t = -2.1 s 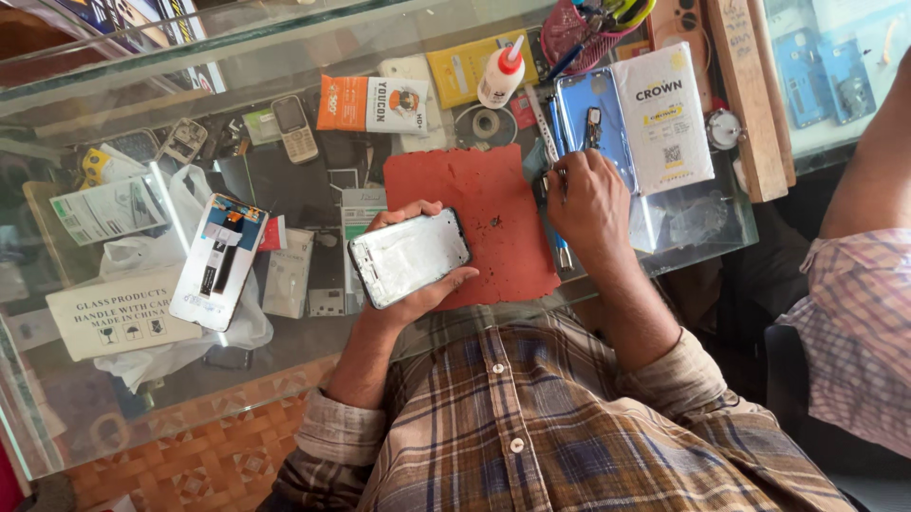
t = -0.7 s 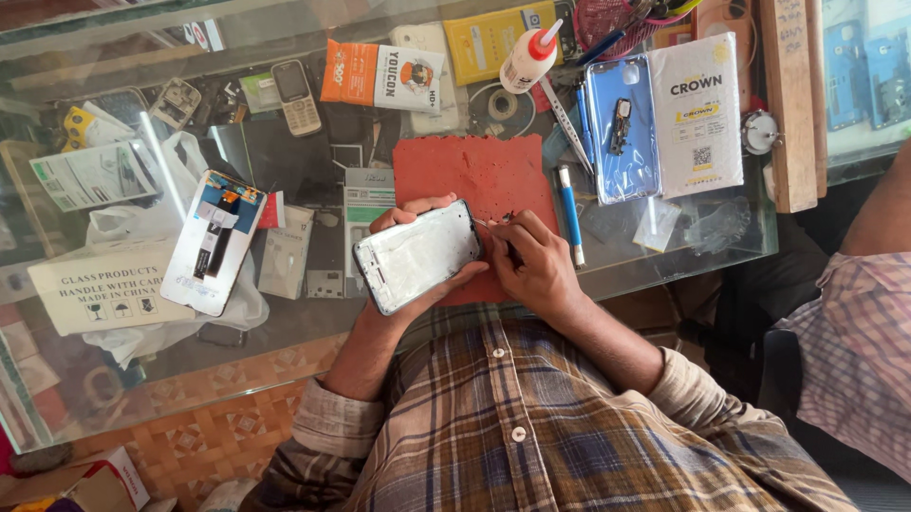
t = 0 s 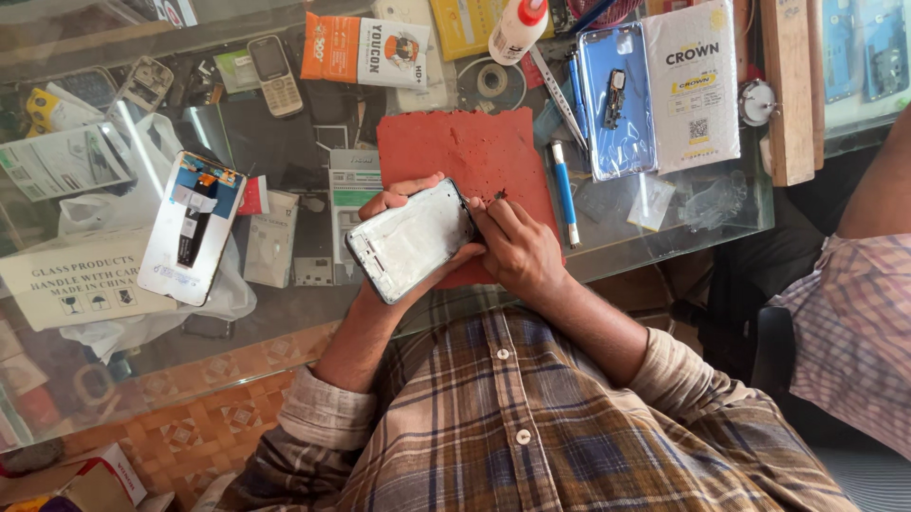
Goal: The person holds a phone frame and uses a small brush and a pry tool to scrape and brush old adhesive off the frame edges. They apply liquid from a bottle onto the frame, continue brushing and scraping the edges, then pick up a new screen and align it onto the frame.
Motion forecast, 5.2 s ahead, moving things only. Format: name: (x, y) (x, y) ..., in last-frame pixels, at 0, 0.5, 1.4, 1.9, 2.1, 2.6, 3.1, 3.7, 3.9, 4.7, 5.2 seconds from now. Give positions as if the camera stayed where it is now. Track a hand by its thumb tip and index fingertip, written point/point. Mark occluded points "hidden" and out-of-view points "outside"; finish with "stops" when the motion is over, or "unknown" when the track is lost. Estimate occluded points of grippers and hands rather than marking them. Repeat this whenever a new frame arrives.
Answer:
small blue-handled brush: (564, 192) (564, 192) (564, 192) (564, 192) (564, 192) (564, 192) (564, 192) (564, 192) (564, 192) (564, 192) (508, 201)
thin metal pry tool: (471, 205) (471, 203) (466, 198) hidden hidden hidden hidden hidden hidden (572, 152) (571, 165)
right hand: (488, 233)/(468, 190) (489, 228)/(468, 200) (470, 200)/(466, 194) (468, 188)/(463, 184) (470, 190)/(463, 186) (465, 190)/(450, 175) (467, 195)/(451, 171) (472, 208)/(445, 171) (464, 195)/(460, 183) (570, 188)/(576, 176) (510, 206)/(513, 175)

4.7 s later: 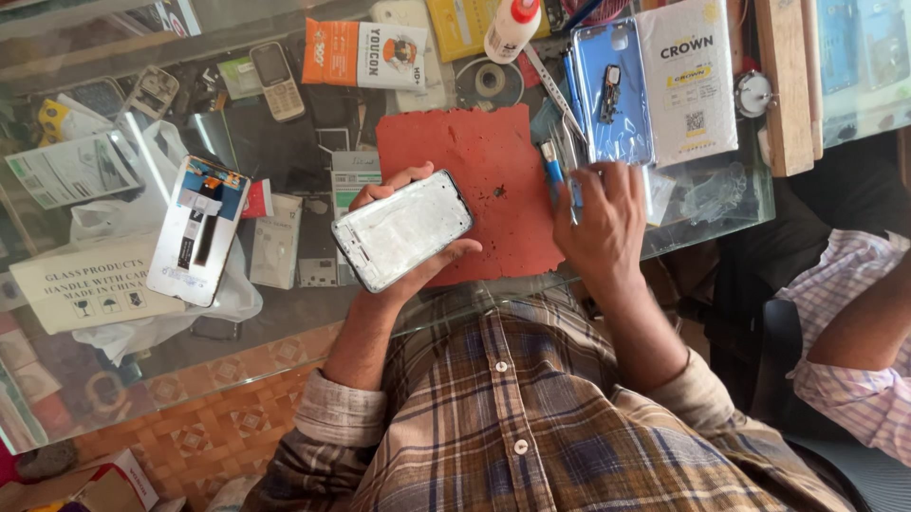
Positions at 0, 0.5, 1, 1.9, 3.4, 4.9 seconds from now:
silver phone frame with black edges: (403, 230) (412, 230) (421, 232) (427, 233) (424, 237) (434, 256)
small blue-handled brush: (555, 174) (506, 195) (485, 188) (501, 222) (501, 227) (492, 194)
left hand: (477, 253)/(410, 179) (476, 246)/(412, 191) (479, 252)/(418, 192) (483, 255)/(422, 194) (482, 256)/(422, 196) (489, 274)/(439, 222)
right hand: (569, 184)/(574, 172) (510, 204)/(512, 173) (499, 206)/(497, 189) (509, 230)/(502, 216) (513, 251)/(505, 225) (483, 198)/(497, 203)

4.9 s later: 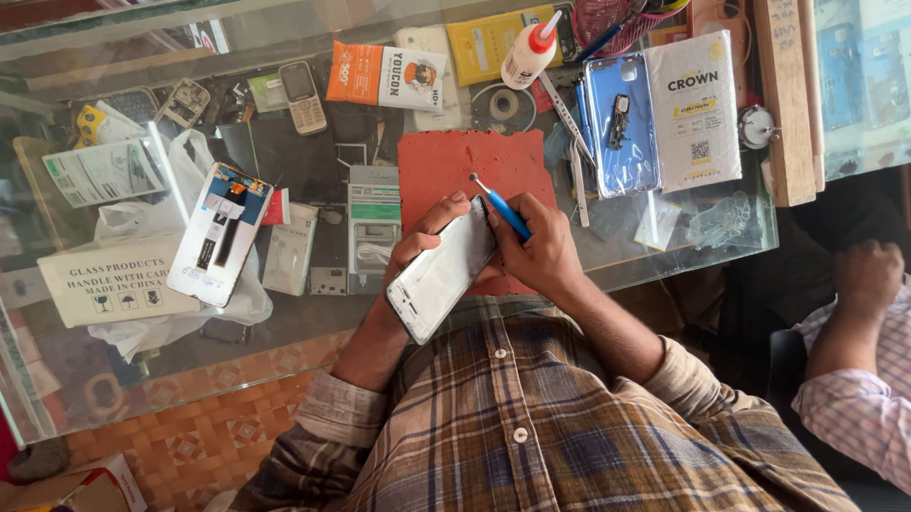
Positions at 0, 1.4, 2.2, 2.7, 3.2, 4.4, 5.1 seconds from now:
silver phone frame with black edges: (443, 269) (442, 268) (436, 262) (429, 256) (406, 254) (422, 238) (418, 233)
small blue-handled brush: (504, 210) (499, 199) (504, 201) (518, 194) (547, 186) (495, 210) (502, 212)
left hand: (496, 289)/(450, 237) (487, 287)/(466, 222) (504, 261)/(442, 223) (499, 259)/(434, 212) (428, 295)/(427, 218) (484, 250)/(421, 201) (476, 245)/(420, 195)
right hand: (493, 215)/(507, 221) (493, 213)/(508, 211) (499, 217)/(510, 214) (514, 214)/(514, 226) (534, 212)/(531, 200) (513, 233)/(495, 199) (500, 229)/(482, 192)

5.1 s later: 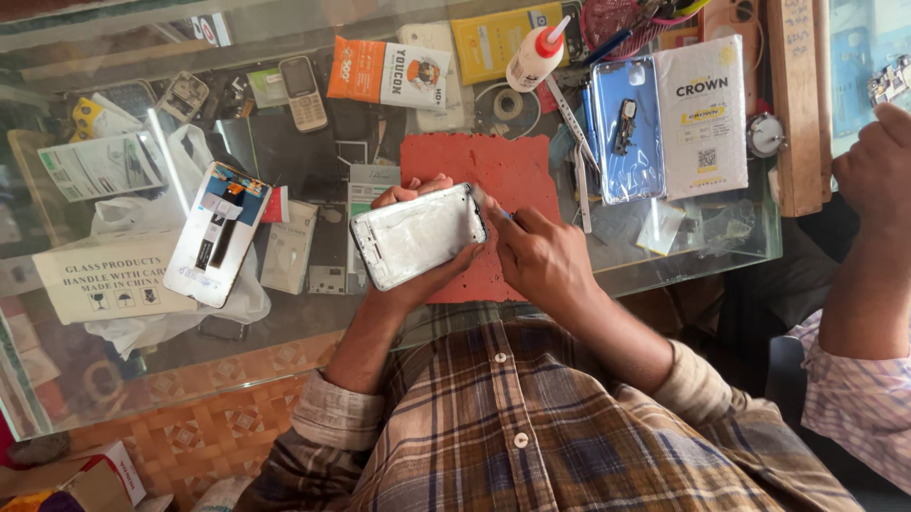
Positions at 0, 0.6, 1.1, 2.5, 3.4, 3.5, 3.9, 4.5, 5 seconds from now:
silver phone frame with black edges: (419, 235) (407, 171) (410, 166) (446, 214) stops
small blue-handled brush: (504, 215) (487, 214) (467, 177) (481, 206) (502, 197) (468, 172) (454, 155) (470, 163) (472, 176)
left hand: (476, 248)/(421, 197) (400, 150)/(378, 128) (404, 140)/(387, 112) (441, 183)/(431, 165) (444, 185)/(433, 161) (444, 184)/(435, 157) (444, 183)/(429, 141) (443, 184)/(435, 159) (443, 185)/(435, 164)
right hand: (502, 232)/(484, 195) (488, 233)/(466, 196) (472, 199)/(443, 156) (501, 229)/(485, 196) (521, 224)/(504, 185) (487, 196)/(470, 157) (472, 181)/(451, 143) (483, 184)/(468, 146) (485, 201)/(475, 164)

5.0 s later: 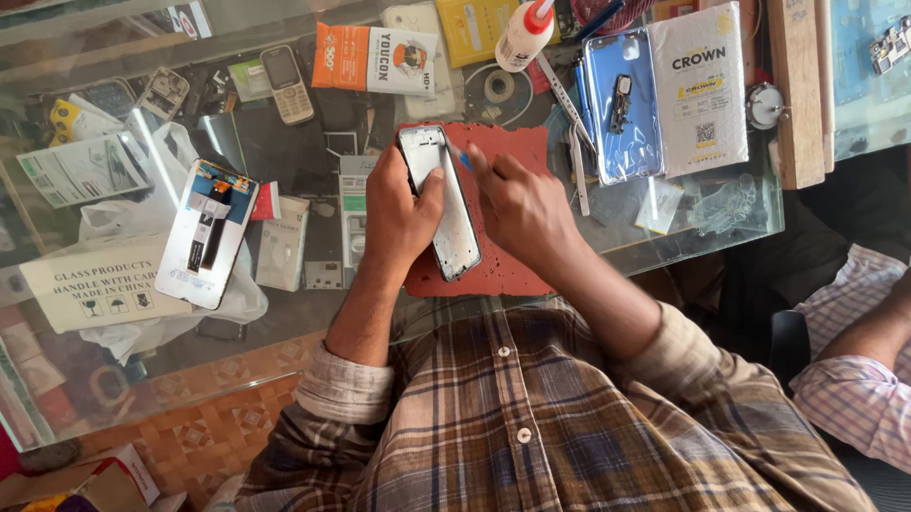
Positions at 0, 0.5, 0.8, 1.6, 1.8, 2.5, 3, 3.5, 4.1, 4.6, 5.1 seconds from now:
silver phone frame with black edges: (440, 201) (438, 200) (437, 201) (468, 228) (490, 233) (496, 174) (446, 171) (429, 216) stops
small blue-handled brush: (465, 162) (482, 214) (496, 261) (569, 187) (537, 176) (610, 145) (541, 175) (478, 170) (510, 277) (489, 147) (468, 154)
left hand: (436, 172)/(427, 151) (434, 170)/(424, 152) (434, 170)/(422, 157) (477, 213)/(477, 165) (504, 234)/(482, 172) (336, 214)/(350, 170) (412, 185)/(387, 152) (423, 176)/(414, 168) stops
right hand: (480, 187)/(468, 149) (496, 237)/(478, 199) (523, 289)/(508, 251) (531, 211)/(561, 182) (522, 192)/(527, 165) (567, 162)/(578, 151) (529, 188)/(526, 188) (481, 182)/(463, 147) (525, 286)/(504, 268) (447, 136)/(451, 116) (434, 157)/(431, 135)

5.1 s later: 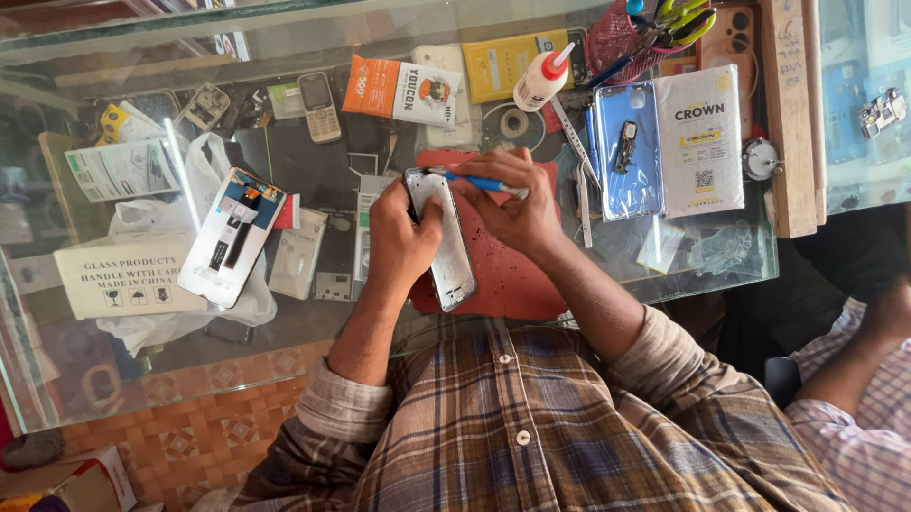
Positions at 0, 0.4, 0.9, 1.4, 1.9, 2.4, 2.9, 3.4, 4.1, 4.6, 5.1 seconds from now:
silver phone frame with black edges: (440, 239) (439, 238) (440, 237) (439, 237) (439, 236) (439, 244) (438, 251) (456, 248) (456, 184) stops
small blue-handled brush: (481, 182) (483, 180) (506, 222) (520, 296) (529, 320) (528, 304) (493, 380) (546, 223) stops
white CROWN screen package: (699, 139) (699, 139) (699, 139) (699, 139) (699, 139) (699, 139) (699, 139) (699, 139) (703, 144) (515, 277) (440, 253)
left hand: (435, 197)/(433, 189) (433, 198)/(431, 190) (433, 197)/(432, 187) (432, 198)/(430, 190) (429, 197)/(429, 190) (421, 225)/(412, 198) (418, 233)/(405, 209) (444, 204)/(418, 176) (414, 201)/(406, 181) (413, 249)/(486, 206) (495, 313)/(428, 177)
right hand: (449, 182)/(449, 161) (446, 188)/(449, 161) (470, 223)/(468, 210) (496, 300)/(494, 282) (508, 317)/(505, 299) (500, 301)/(502, 285) (469, 365)/(469, 349) (586, 178)/(620, 169) (701, 131)/(742, 121) (526, 292)/(544, 266) (534, 214)/(466, 235)

